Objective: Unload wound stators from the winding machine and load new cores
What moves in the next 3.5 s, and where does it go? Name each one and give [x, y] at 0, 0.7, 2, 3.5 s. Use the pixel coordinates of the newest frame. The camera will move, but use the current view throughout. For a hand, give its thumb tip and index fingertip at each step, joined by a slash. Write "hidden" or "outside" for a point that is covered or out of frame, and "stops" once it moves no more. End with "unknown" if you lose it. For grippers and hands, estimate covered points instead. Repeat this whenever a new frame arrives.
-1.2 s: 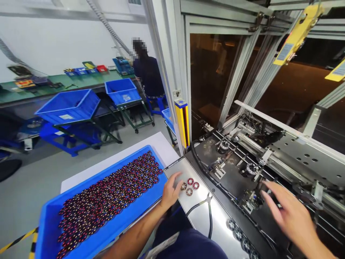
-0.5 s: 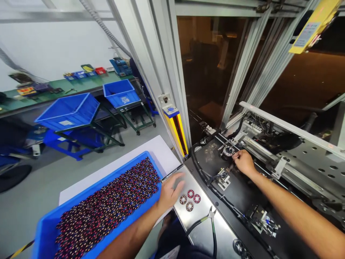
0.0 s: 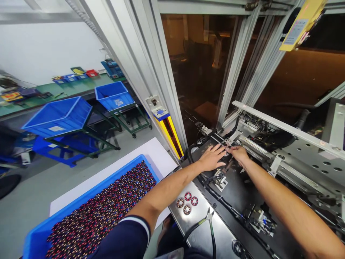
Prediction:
left hand: [225, 165]/[228, 153] [224, 167]/[228, 155] [256, 201]/[262, 186] [314, 251]/[319, 234]
right hand: [229, 144]/[232, 144] [274, 197]/[275, 193] [257, 172]/[258, 173] [310, 211]/[308, 210]

